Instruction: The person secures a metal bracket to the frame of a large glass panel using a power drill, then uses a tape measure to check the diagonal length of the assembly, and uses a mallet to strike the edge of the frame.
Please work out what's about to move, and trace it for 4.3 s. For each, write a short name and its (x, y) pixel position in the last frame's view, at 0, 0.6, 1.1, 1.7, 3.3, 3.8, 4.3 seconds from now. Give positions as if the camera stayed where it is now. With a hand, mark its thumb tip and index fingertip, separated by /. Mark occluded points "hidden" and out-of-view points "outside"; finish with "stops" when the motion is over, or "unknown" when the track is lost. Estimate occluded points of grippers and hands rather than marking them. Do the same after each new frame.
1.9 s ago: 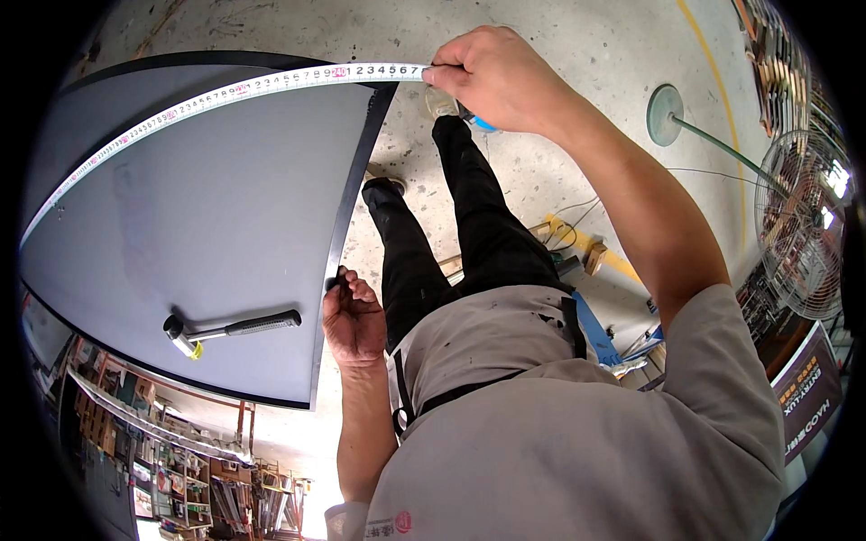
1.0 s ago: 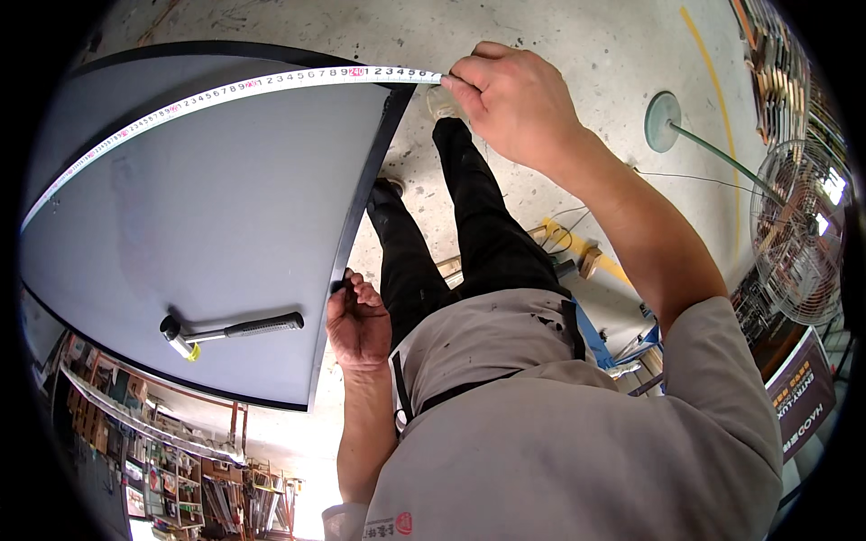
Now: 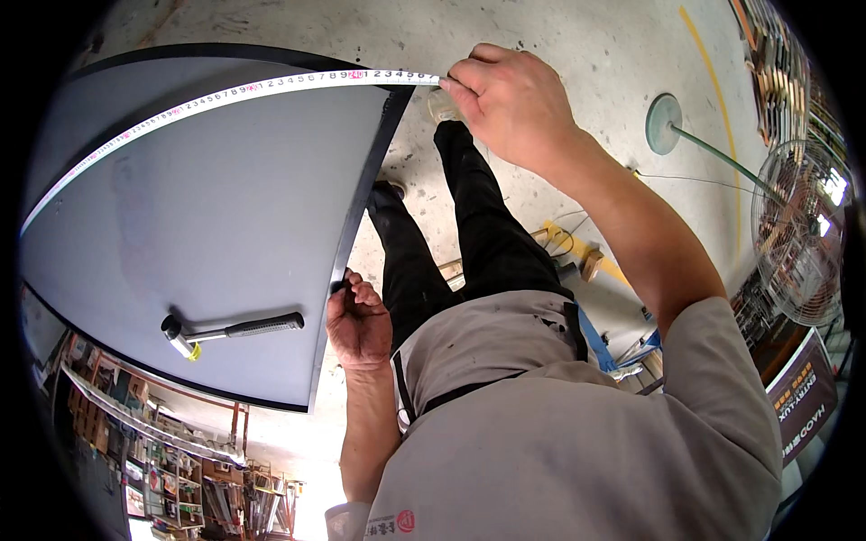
blue and silver tape measure: (425, 80) (510, 196) (402, 397) (340, 412) (350, 413) stops
left hand: (339, 289)/(346, 273) (376, 293)/(388, 256) (356, 388)/(366, 367) (314, 407)/(321, 398) (324, 404)/(337, 404) stops
right hand: (455, 85)/(466, 86) (456, 163)/(469, 161) (372, 390)/(372, 379) (382, 378)/(388, 360) (410, 363)/(413, 350) stops

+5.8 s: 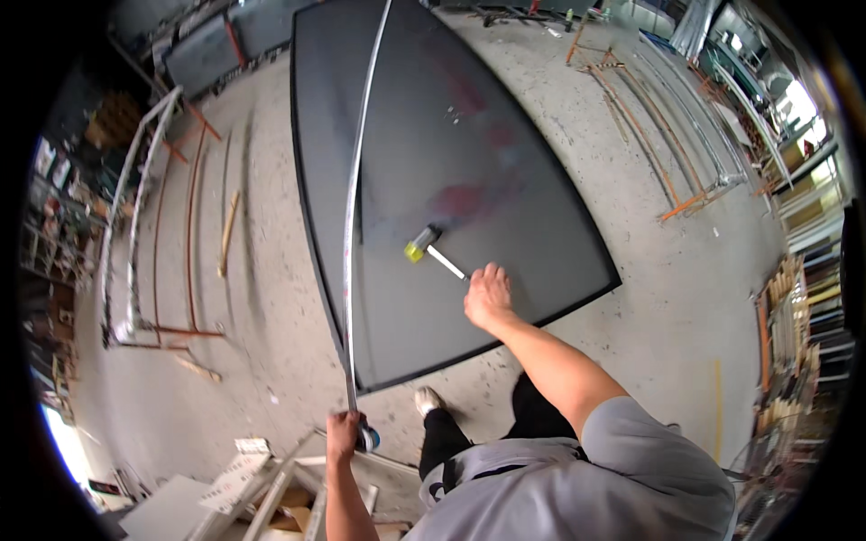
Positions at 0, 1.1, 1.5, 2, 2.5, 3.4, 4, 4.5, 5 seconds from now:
blue and silver tape measure: (367, 438) (603, 167) (571, 80) (562, 38) (507, 6) outside outside outside outside
mallet with yellow and black head: (452, 266) (676, 268) (647, 169) (608, 90) (562, 34) outside outside outside outside
left hand: (355, 413)/(363, 420) (591, 145)/(588, 146) (557, 66)/(555, 68) (546, 30)/(547, 34) (495, 3)/(495, 5) outside outside stops
right hand: (476, 294)/(481, 279) (677, 282)/(680, 287) (653, 193)/(654, 197) (614, 95)/(615, 97) (569, 36)/(570, 37) outside outside outside outside

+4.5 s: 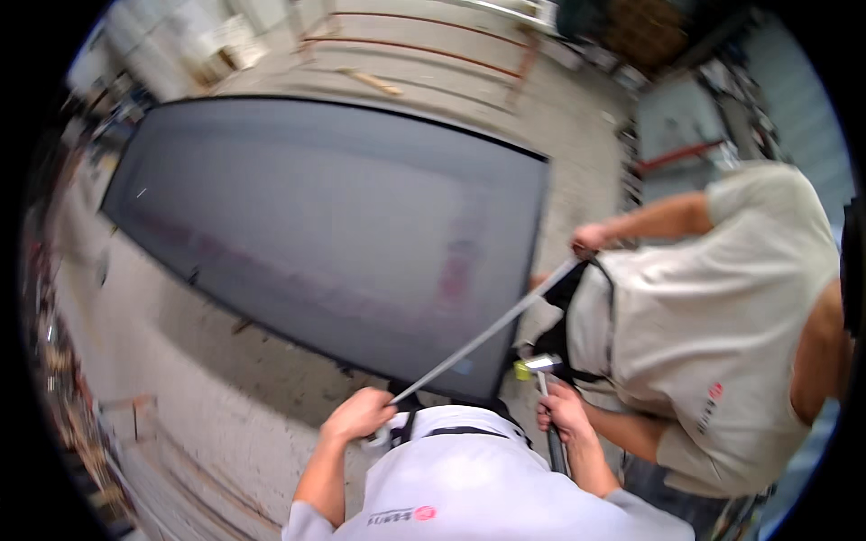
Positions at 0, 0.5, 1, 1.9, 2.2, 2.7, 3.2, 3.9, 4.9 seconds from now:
blue and silver tape measure: (377, 436) (409, 445) (422, 459) (420, 459) (418, 459) (420, 457) (414, 455) (404, 458) (387, 414)
mallet with yellow and black head: (547, 399) (542, 222) (569, 194) (569, 198) (571, 199) (562, 195) (566, 196) (560, 194) (516, 478)
left hand: (393, 410)/(386, 410) (418, 423)/(409, 427) (429, 439)/(422, 444) (427, 435)/(420, 439) (423, 436)/(419, 440) (424, 433)/(419, 436) (418, 433)/(412, 438) (411, 434)/(403, 438) (399, 399)/(396, 399)
right hand: (541, 400)/(539, 397) (542, 216)/(542, 212) (565, 189)/(564, 187) (567, 195)/(569, 189) (567, 193)/(567, 183) (559, 189)/(560, 184) (563, 190)/(563, 186) (560, 188)/(559, 187) (506, 485)/(518, 451)

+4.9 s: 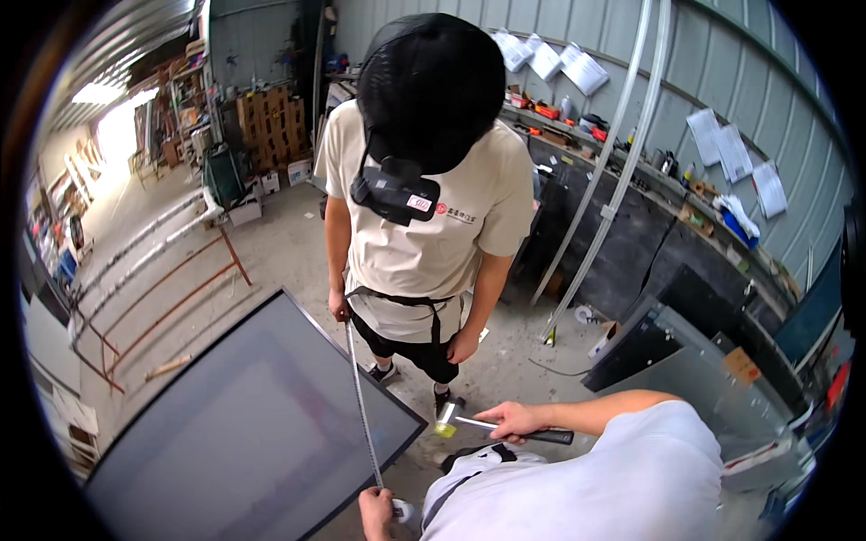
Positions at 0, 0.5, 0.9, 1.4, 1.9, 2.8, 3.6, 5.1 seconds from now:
mallet with yellow and black head: (494, 427) (513, 434) (518, 429) (493, 420) (503, 425) (500, 425) (494, 425) hidden
right hand: (494, 438)/(469, 419) (522, 446)/(526, 443) (529, 444)/(531, 441) (505, 427)/(507, 427) (516, 435)/(518, 434) (511, 439)/(514, 434) (509, 434)/(511, 431) outside

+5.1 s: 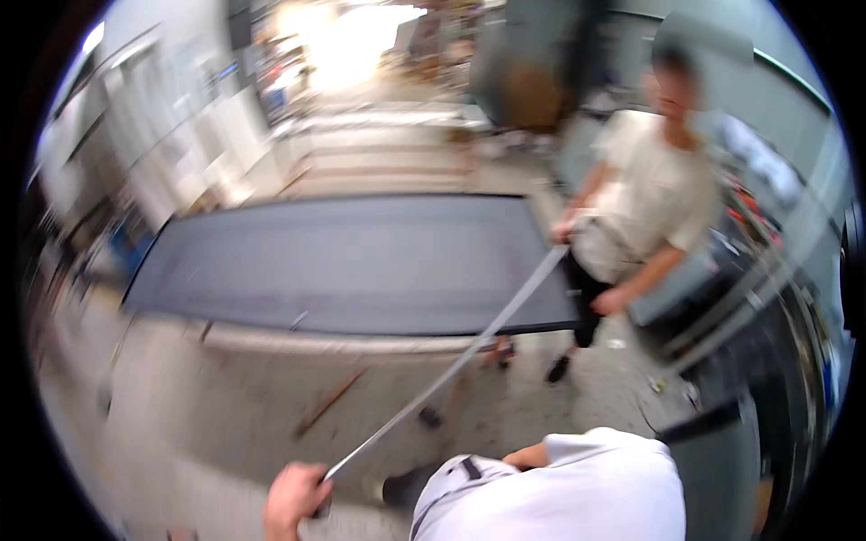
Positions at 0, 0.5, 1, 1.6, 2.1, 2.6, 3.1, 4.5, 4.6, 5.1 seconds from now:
blue and silver tape measure: (321, 503) (171, 403) (109, 339) (102, 286) (124, 288) (136, 282) (131, 273) (135, 274) (125, 284) (124, 307)
mallet with yellow and black head: hidden (382, 442) (196, 376) (162, 296) (160, 294) (150, 294) (165, 305) (167, 256) stops
left hand: (331, 485)/(323, 486) (175, 408)/(169, 406) (109, 341)/(107, 340) (109, 284)/(109, 283) (132, 282)/(132, 287) (141, 278)/(141, 283) (136, 274)/(134, 278) (141, 274)/(140, 279) (131, 286)/(131, 288) (123, 294)/(122, 300)
right hand: (510, 471)/(513, 469) (397, 449)/(404, 450) (208, 391)/(215, 386) (166, 315)/(169, 315) (163, 309)/(167, 308) (134, 291)/(138, 295) (158, 325)/(161, 333) (140, 277)/(145, 276) (131, 280)/(133, 284) (121, 304)/(121, 306)

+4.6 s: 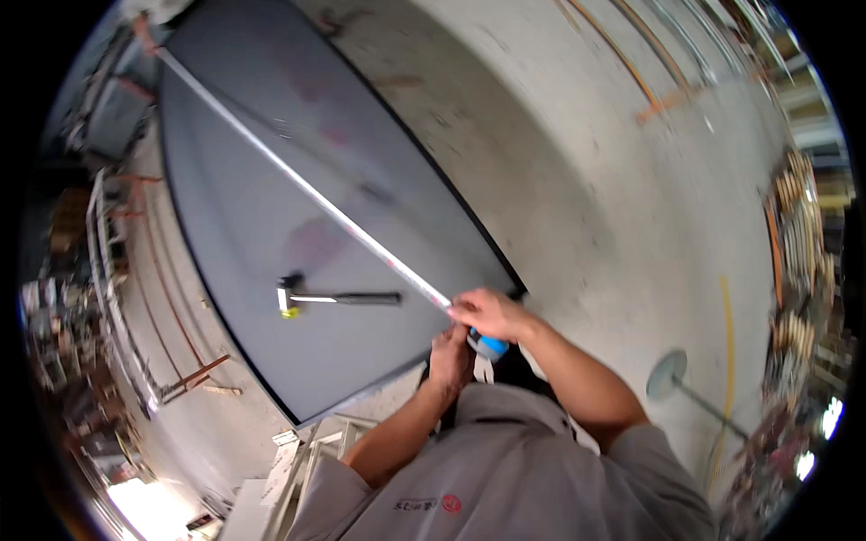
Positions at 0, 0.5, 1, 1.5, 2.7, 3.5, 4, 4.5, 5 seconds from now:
blue and silver tape measure: (489, 344) (522, 298) (521, 288) (519, 287) (522, 289) stops
left hand: (468, 324)/(475, 327) (513, 338)/(525, 337) (482, 319)/(490, 318) (481, 316)/(487, 315) (500, 308)/(505, 300) (498, 307)/(503, 301) (497, 306)/(504, 300) (497, 307)/(502, 300) (504, 340)/(511, 335)
right hand: (449, 312)/(457, 319) (527, 307)/(534, 314) (532, 291)/(537, 301) (531, 296)/(534, 303) (533, 295)/(538, 300) stops

